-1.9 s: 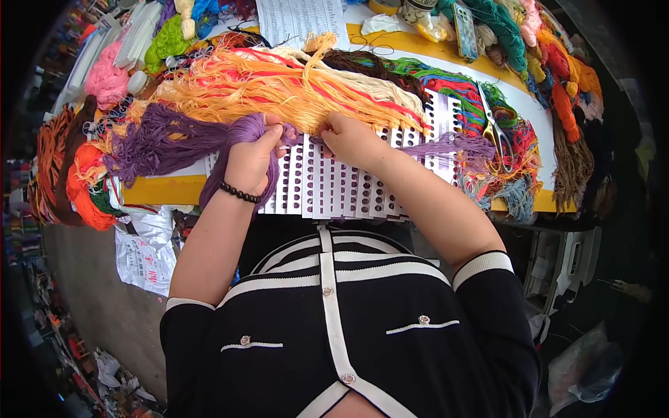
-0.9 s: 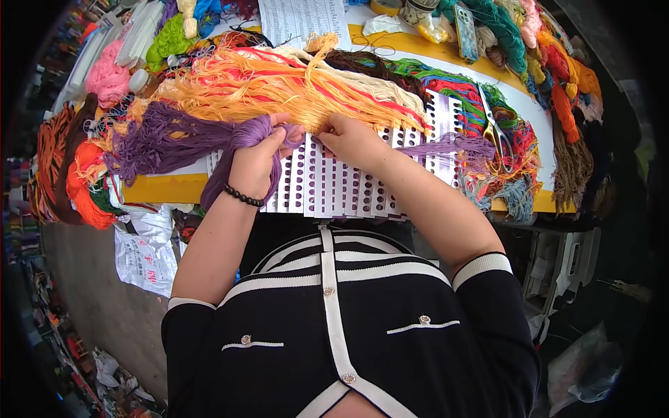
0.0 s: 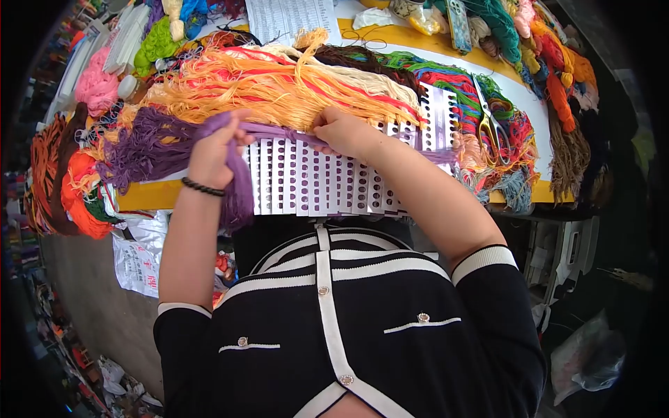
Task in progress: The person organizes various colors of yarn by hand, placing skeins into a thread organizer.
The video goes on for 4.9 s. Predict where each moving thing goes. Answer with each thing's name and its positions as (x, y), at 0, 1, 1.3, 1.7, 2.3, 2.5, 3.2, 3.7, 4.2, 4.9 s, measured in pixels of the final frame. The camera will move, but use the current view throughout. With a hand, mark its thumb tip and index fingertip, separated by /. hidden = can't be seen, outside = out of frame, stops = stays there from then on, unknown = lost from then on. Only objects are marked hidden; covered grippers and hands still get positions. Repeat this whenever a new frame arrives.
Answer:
purple yarn skein: (222, 136) (192, 216) (191, 222) (197, 222) (197, 220) (190, 219) (190, 217) (193, 220) (196, 218) (192, 222)
left hand: (234, 118)/(244, 113) (222, 220)/(228, 183) (221, 227)/(227, 189) (227, 222)/(230, 186) (222, 219)/(231, 192) (214, 219)/(219, 192) (210, 220)/(216, 188) (221, 220)/(226, 187) (221, 218)/(223, 183) (217, 213)/(226, 196)
right hand: (316, 131)/(314, 133) (221, 215)/(220, 217) (224, 213)/(221, 217) (225, 220)/(222, 224) (228, 214)/(226, 217) (229, 205)/(224, 206) (234, 188)/(226, 184) (220, 212)/(219, 213) (227, 205)/(225, 206) (226, 211)/(222, 207)

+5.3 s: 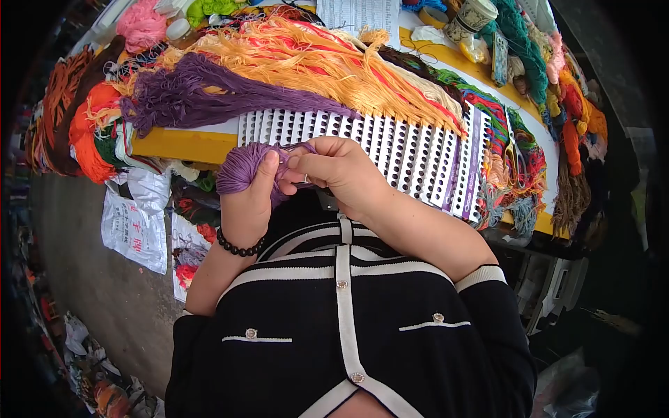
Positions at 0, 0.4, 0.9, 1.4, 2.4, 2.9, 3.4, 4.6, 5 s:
purple yarn skein: (245, 168) (245, 169) (241, 165) (254, 168) (176, 182) (277, 142) (318, 107) (331, 104) (296, 96)
purple yarn strands: hidden hidden hidden hidden (451, 149) (496, 164) (485, 160) (480, 160) (353, 114)
left hand: (274, 154)/(288, 158) (278, 157)/(288, 152) (261, 151)/(274, 148) (286, 179)/(294, 144) (81, 181)/(81, 164) (312, 105)/(328, 106) (367, 121)/(366, 118) (378, 116)/(376, 105) (317, 83)/(324, 85)
right hand: (294, 162)/(291, 164) (294, 158)/(292, 162) (304, 144)/(300, 147) (288, 168)/(286, 171) (564, 125)/(561, 129) (413, 129)/(410, 133) (381, 120)/(378, 134) (396, 117)/(390, 116) (385, 124)/(379, 122)

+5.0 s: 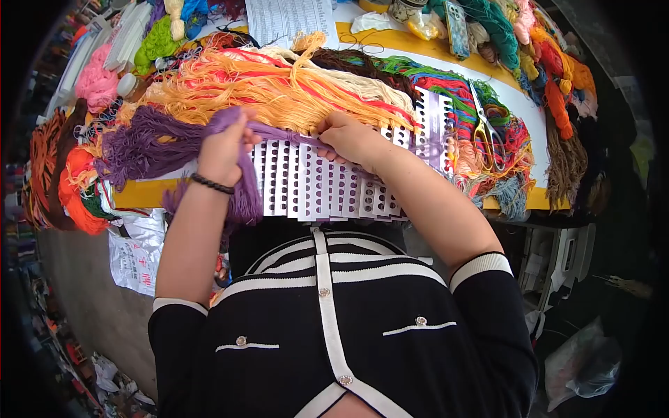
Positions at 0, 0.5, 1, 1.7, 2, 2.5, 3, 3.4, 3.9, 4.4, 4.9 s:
purple yarn skein: (228, 134) (141, 165) (202, 212) (182, 228) (180, 227) (185, 221) (193, 217) (191, 216) (201, 214) (193, 217) (192, 218)
purple yarn strands: (287, 136) (237, 132) hidden hidden hidden hidden hidden hidden hidden hidden hidden
left hand: (245, 115)/(253, 114) (118, 125)/(131, 113) (238, 218)/(241, 176) (210, 214)/(223, 209) (203, 210)/(218, 206) (209, 207)/(219, 200) (222, 220)/(226, 186) (217, 217)/(227, 189) (229, 220)/(231, 182) (218, 217)/(228, 190) (218, 205)/(231, 198)
right hand: (323, 137)/(318, 137) (321, 140)/(319, 140) (228, 212)/(224, 217) (222, 221)/(220, 222) (223, 217)/(219, 219) (230, 210)/(228, 210) (227, 211)/(226, 211) (228, 207)/(226, 206) (226, 208)/(226, 209) (227, 212)/(229, 217) (235, 213)/(236, 217)

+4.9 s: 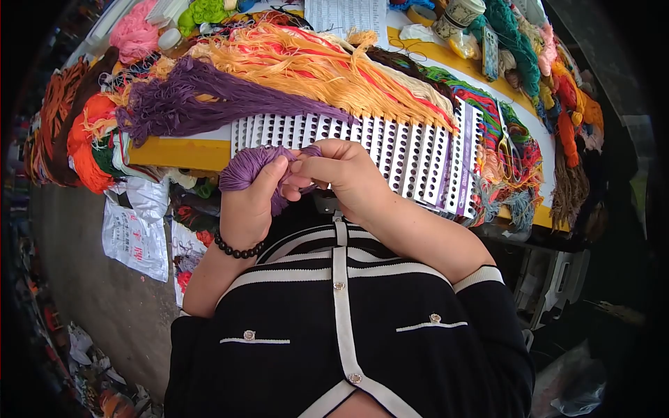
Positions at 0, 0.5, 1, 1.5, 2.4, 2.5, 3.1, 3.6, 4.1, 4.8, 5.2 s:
purple yarn skein: (248, 168) (246, 165) (231, 163) (257, 169) (242, 170) (229, 182) (168, 201) (315, 123) (324, 110) (327, 99) (300, 101)
purple yarn strands: hidden hidden hidden hidden (307, 141) (329, 127) (505, 181) (482, 167) (478, 165) (478, 165) (355, 118)
left hand: (281, 159)/(295, 156) (272, 149)/(289, 149) (253, 150)/(269, 150) (288, 182)/(298, 146) (254, 169)/(265, 151) (187, 161)/(192, 134) (80, 181)/(81, 166) (356, 113)/(359, 118) (371, 123)/(366, 118) (373, 107)/(371, 97) (325, 90)/(331, 95)
right hand: (300, 169)/(301, 174) (301, 160)/(299, 162) (319, 133)/(312, 138) (291, 173)/(294, 180) (332, 133)/(333, 133) (392, 95)/(388, 94) (594, 155)/(592, 154) (380, 126)/(381, 136) (375, 121)/(377, 134) (390, 118)/(384, 116) (380, 122)/(375, 124)

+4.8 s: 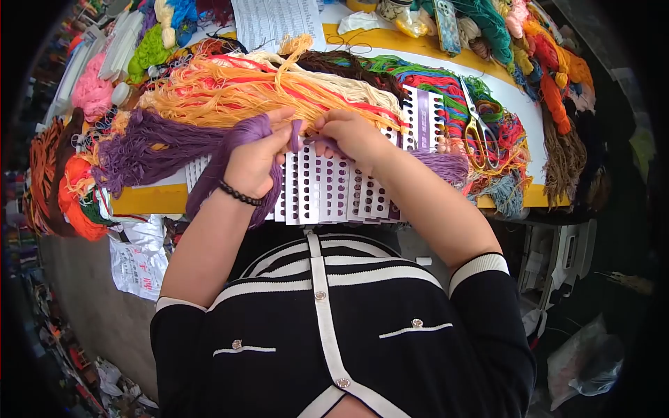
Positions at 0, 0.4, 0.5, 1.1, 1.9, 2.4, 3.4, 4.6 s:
purple yarn skein: (245, 134) (226, 139) (205, 151) (179, 194) (181, 216) stops
purple yarn strands: (431, 163) (285, 140) (266, 138) hidden hidden hidden hidden hidden
left hand: (292, 129)/(294, 115) (247, 121)/(257, 123) (211, 118)/(222, 117) (201, 191)/(207, 170) (207, 213)/(217, 186) (214, 207)/(224, 187) (209, 205)/(220, 181) (212, 216)/(222, 185)
right hand: (321, 131)/(315, 130) (314, 137)/(310, 140) (315, 139)/(313, 142) (255, 174)/(257, 171) (224, 207)/(218, 208) (221, 203)/(216, 200) (217, 204)/(212, 202) (221, 206)/(215, 206)

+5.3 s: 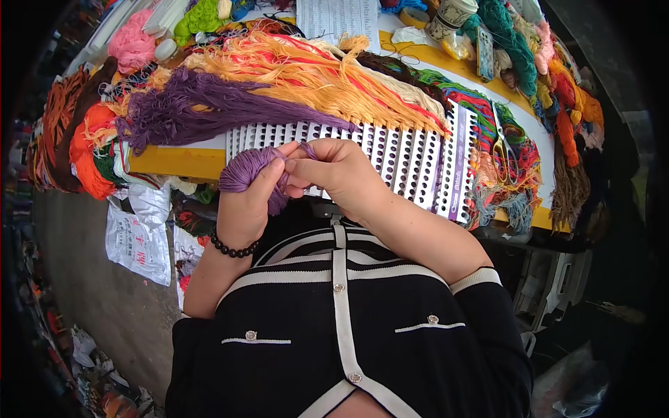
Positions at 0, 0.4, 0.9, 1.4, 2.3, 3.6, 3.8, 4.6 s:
purple yarn skein: (247, 169) (231, 168) (254, 171) (246, 170) (243, 175) (213, 208) (303, 178) (262, 113)
purple yarn strands: hidden hidden hidden hidden hidden (429, 150) (421, 156) (503, 183)
left hand: (279, 163)/(292, 145) (257, 163)/(273, 143) (287, 182)/(295, 142) (275, 170)/(289, 149) (279, 163)/(287, 160) (187, 161)/(205, 140) (348, 173)/(364, 180) (302, 129)/(326, 99)
right hand: (293, 167)/(283, 165) (312, 140)/(306, 142) (287, 168)/(289, 174) (293, 166)/(290, 164) (293, 166)/(289, 166) (424, 177)/(416, 164) (379, 207)/(369, 197) (536, 136)/(533, 128)

